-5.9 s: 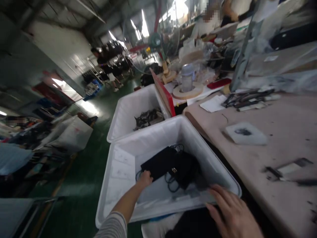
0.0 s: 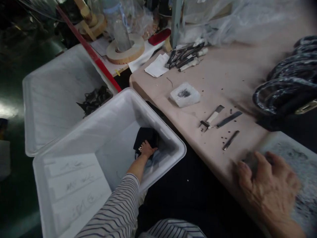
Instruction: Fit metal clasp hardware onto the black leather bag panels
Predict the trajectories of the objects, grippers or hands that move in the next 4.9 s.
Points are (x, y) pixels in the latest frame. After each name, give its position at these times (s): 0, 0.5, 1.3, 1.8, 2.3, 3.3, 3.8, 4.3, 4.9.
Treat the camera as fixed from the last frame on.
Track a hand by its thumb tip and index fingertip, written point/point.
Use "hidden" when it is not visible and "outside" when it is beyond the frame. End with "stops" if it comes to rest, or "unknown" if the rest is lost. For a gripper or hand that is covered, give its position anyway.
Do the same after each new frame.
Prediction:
thick stack of black leather bag panels: (302, 63) (302, 63) (302, 63) (302, 63) (302, 63) (302, 63) (302, 63) outside outside
black leather bag panels with handles: (146, 140) (144, 138) (94, 164) hidden hidden hidden hidden hidden hidden
left hand: (157, 149)/(146, 141) (145, 151)/(142, 141) (72, 171)/(88, 160) unknown
right hand: (240, 164)/(253, 152) (235, 161)/(252, 152) (157, 179)/(150, 185) (189, 149)/(164, 181) unknown

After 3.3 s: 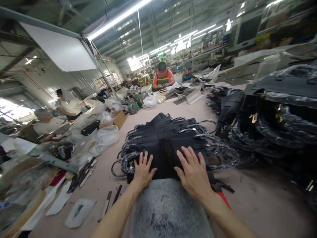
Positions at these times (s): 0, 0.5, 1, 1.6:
thick stack of black leather bag panels: (163, 126) (163, 126) (160, 132) (164, 131)
black leather bag panels with handles: (167, 160) (162, 157) (146, 146) (146, 146)
left hand: (154, 168)/(152, 156) (150, 173)/(151, 163) (153, 174)/(152, 165) (152, 175)/(152, 165)
right hand: (178, 172)/(176, 158) (169, 153)/(167, 145) (152, 118)/(155, 115) (162, 121)/(166, 118)

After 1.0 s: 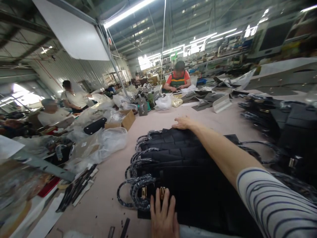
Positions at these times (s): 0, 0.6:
right hand: (173, 126)/(176, 122) (185, 130)/(190, 127)

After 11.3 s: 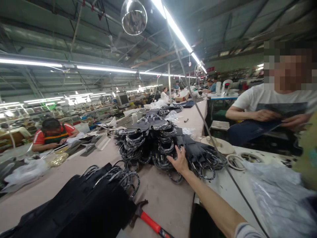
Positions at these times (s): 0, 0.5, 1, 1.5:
right hand: (169, 156)/(177, 147) (162, 158)/(168, 148) (164, 164)/(169, 156) outside

